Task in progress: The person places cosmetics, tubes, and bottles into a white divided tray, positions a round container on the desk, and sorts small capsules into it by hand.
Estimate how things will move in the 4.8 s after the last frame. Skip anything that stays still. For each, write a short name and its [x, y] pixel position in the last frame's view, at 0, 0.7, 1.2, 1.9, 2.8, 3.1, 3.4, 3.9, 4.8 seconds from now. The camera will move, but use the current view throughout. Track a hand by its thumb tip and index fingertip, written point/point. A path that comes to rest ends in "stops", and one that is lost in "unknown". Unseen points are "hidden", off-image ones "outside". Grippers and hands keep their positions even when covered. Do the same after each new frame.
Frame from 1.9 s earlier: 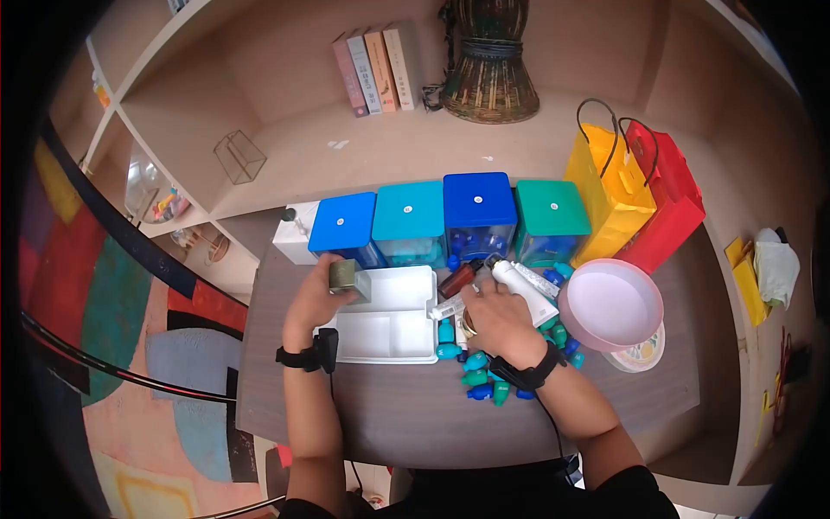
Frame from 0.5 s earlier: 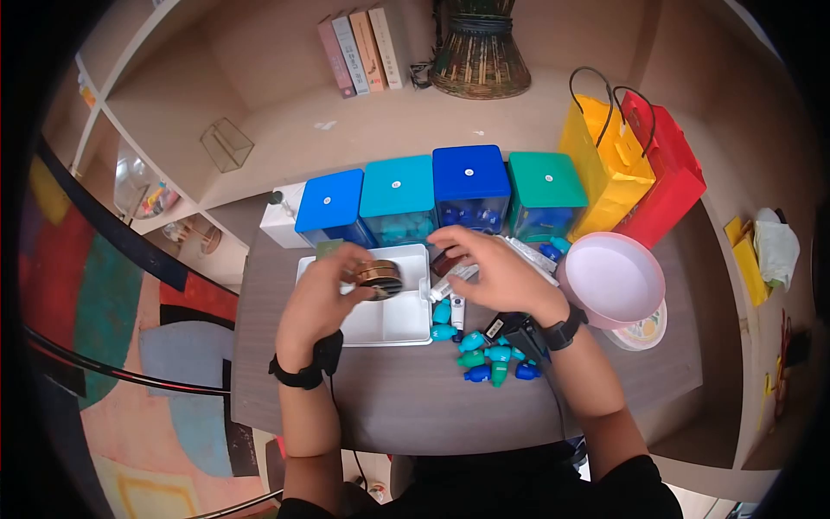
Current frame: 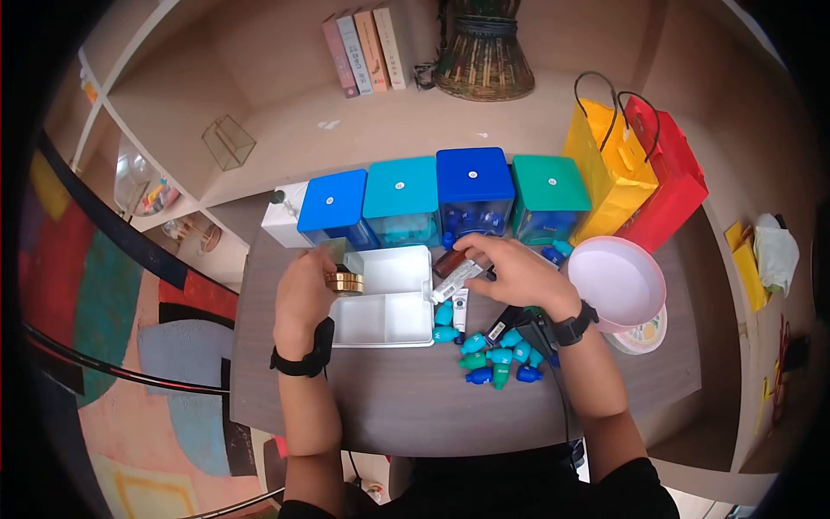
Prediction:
brown bottle with black cap: [450, 262] [449, 263] [456, 267] [419, 280] [364, 258] [363, 255] stops
large white tube: [525, 269] [525, 269] [525, 269] [525, 269] [504, 256] [495, 257] [450, 276] [440, 263] [378, 245]
small pink and white tube: [458, 279] [458, 279] [458, 279] [458, 279] [458, 279] [458, 279] [458, 279] [458, 279] [455, 309]
left hand: [331, 292]/[325, 272] [351, 274]/[320, 239] [402, 269]/[392, 227] [416, 261]/[398, 228] [354, 257]/[357, 231] [364, 260]/[364, 230] [437, 296]/[440, 236] [435, 282]/[432, 235] [370, 252]/[368, 219]
right hand: [469, 284]/[458, 247] [466, 284]/[446, 254] [471, 291]/[449, 267] [439, 321]/[413, 296] [516, 279]/[514, 248] [507, 280]/[501, 244] [469, 293]/[451, 261] [451, 272]/[438, 237] [477, 296]/[464, 292]

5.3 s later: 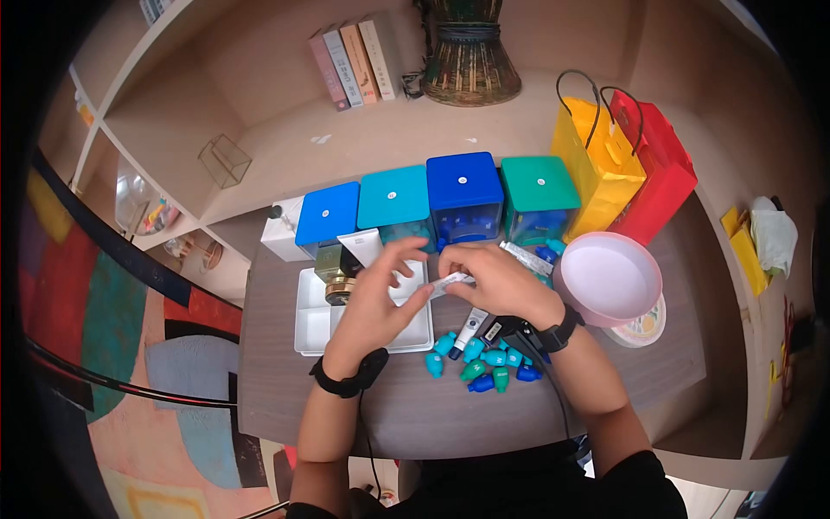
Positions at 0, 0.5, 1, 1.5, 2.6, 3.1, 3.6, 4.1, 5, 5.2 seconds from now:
small pink and white tube: [449, 283] [399, 273] [389, 286] [366, 278] [370, 285] hidden hidden hidden [369, 288] [371, 286]
small pink and white tube: [527, 258] [527, 258] [527, 258] [498, 259] [469, 255] [419, 285] [385, 279] stops
left hand: [423, 286]/[416, 242] [400, 285]/[401, 258] [388, 292]/[389, 278] [364, 281]/[369, 270] [360, 276]/[364, 262] [422, 301]/[421, 269] [379, 284]/[381, 269] [376, 274]/[373, 261] [351, 289]/[355, 281] [353, 279]/[359, 270]
right hand: [447, 290]/[448, 272] [474, 315]/[465, 295] [481, 304]/[466, 295] [502, 272]/[502, 260] [473, 260]/[473, 248] [420, 282]/[419, 280] [479, 307]/[468, 304] [480, 309]/[465, 306] [474, 315]/[466, 307] [465, 315]/[459, 308]

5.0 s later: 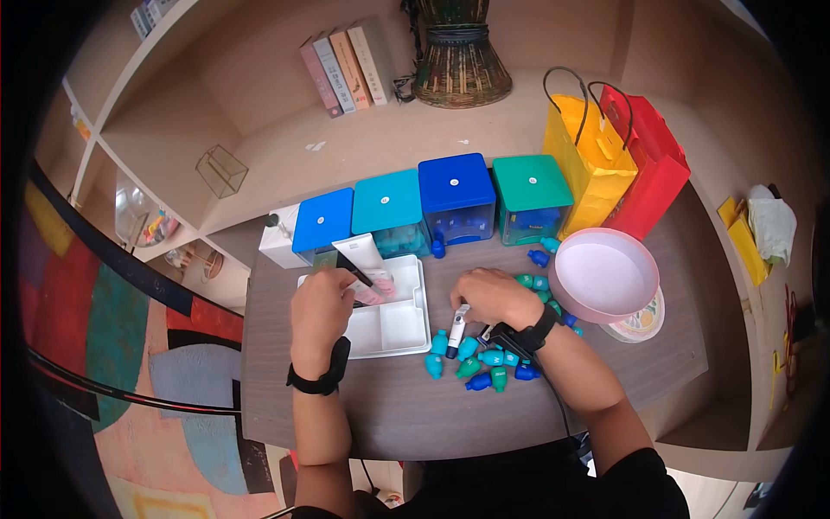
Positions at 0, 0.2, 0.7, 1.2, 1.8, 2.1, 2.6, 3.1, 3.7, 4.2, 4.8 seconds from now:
small white tube with black cap: [456, 331] [453, 330] [451, 305] [429, 280] [388, 269] [393, 273] [399, 275] [401, 277] [403, 277] hidden hidden
small white tube with black cap: hidden hidden hidden hidden hidden hidden hidden hidden [515, 307] [432, 266] [401, 256]
turquoise capsule: [440, 343] [440, 343] [434, 311] [435, 290] stops
left hand: [347, 294]/[351, 285] [349, 283]/[355, 275] [348, 286]/[352, 273] [389, 283]/[388, 260] [390, 272]/[390, 257] [387, 266]/[389, 258] [385, 270]/[388, 265] [388, 273]/[392, 268] [392, 272]/[393, 267] [389, 269]/[390, 261] [387, 269]/[384, 259]
right hand: [470, 316]/[462, 308] [461, 316]/[455, 309] [453, 301]/[456, 292] [442, 278]/[433, 273] [448, 272]/[445, 255] [445, 283]/[442, 268] [485, 282]/[502, 273] [535, 317]/[535, 313] [526, 309]/[532, 297] [435, 269]/[440, 255] [405, 254]/[398, 246]

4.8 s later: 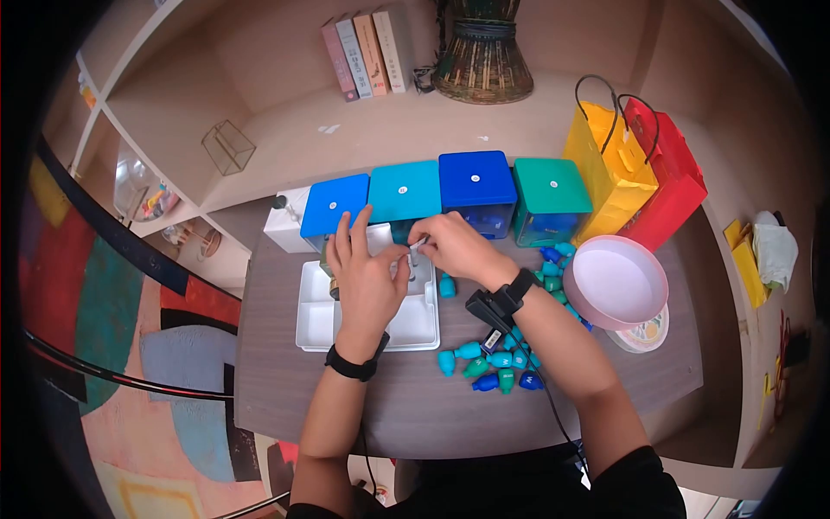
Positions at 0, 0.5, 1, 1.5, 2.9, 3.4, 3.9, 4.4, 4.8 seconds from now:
dark lipstick box: [493, 339] [493, 339] [493, 339] [493, 339] [489, 323] [483, 311] [459, 279] [421, 296] [413, 301]
dark lipstick box: hidden hidden hidden hidden hidden [500, 291] [490, 288] [471, 282] [456, 290]
left hand: [402, 261]/[400, 251] [401, 262]/[399, 252] [401, 261]/[399, 253] [402, 261]/[398, 250] [452, 294]/[452, 275] [466, 330]/[460, 306] [444, 290]/[435, 269] [411, 295]/[405, 276] [402, 305]/[402, 286]
right hand: [420, 247]/[413, 238] [415, 246]/[413, 243] [416, 241]/[405, 234] [423, 248]/[407, 231] [501, 323]/[477, 304] [491, 302]/[484, 293] [503, 297]/[492, 264] [492, 296]/[485, 277] [476, 304]/[468, 282]

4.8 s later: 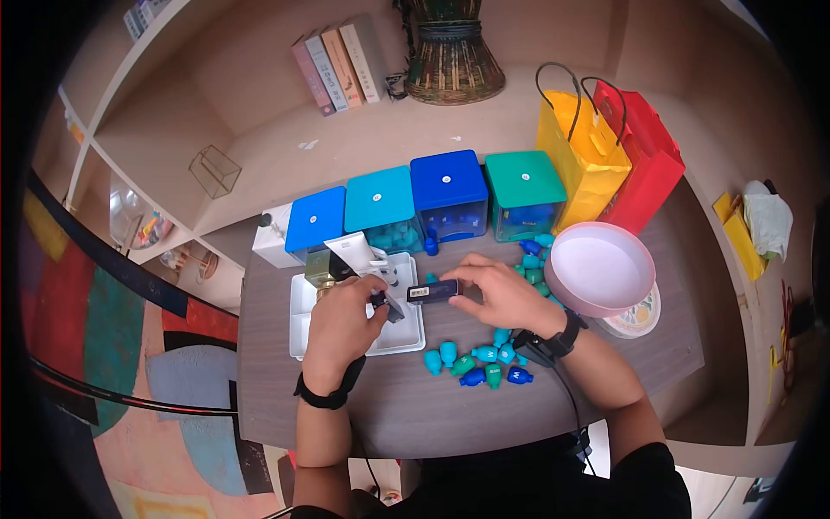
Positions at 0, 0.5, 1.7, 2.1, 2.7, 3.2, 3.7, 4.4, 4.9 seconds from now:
dark lipstick box: [388, 304] [382, 305] [384, 275] [409, 262] [399, 267] [396, 274] [397, 271] stops
dark lipstick box: [433, 291] [425, 255] [397, 271] [386, 253] stops
left hand: [382, 309]/[381, 291] [374, 311]/[375, 289] [382, 288]/[380, 265] [374, 274]/[371, 255] [342, 264]/[337, 259] [348, 267]/[341, 261] [382, 279]/[375, 263] [417, 296]/[408, 278] [511, 437]/[517, 411]
right hand: [454, 302]/[445, 281] [429, 265]/[422, 241] [404, 293]/[380, 255] [407, 277]/[401, 254] [406, 275]/[402, 253] [401, 254]/[373, 240] [409, 256]/[381, 242] [503, 326]/[477, 309] [580, 291]/[578, 278]

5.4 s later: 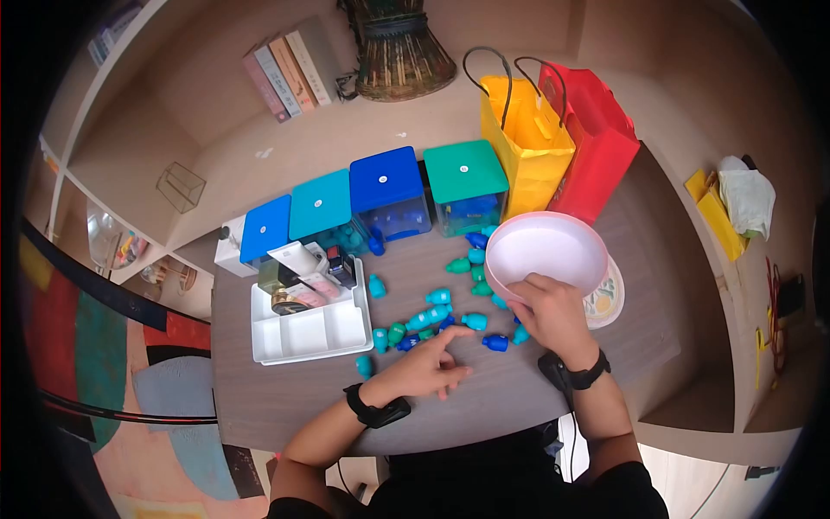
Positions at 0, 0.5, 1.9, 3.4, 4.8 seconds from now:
round pink container: [546, 258] [574, 315] [486, 395] [442, 361] [442, 361]
dark blue capsule: [495, 343] [494, 346] [432, 333] hidden hidden
turquoise capsule: [419, 322] [406, 301] hidden hidden hidden
left hand: [471, 375]/[474, 338] [467, 363]/[466, 328] [421, 353]/[419, 334] [433, 343]/[429, 302] [430, 328]/[435, 295]
right hand: [513, 303]/[512, 291] [539, 374]/[540, 361] [535, 357]/[514, 344] [469, 319]/[453, 299] [462, 307]/[460, 275]

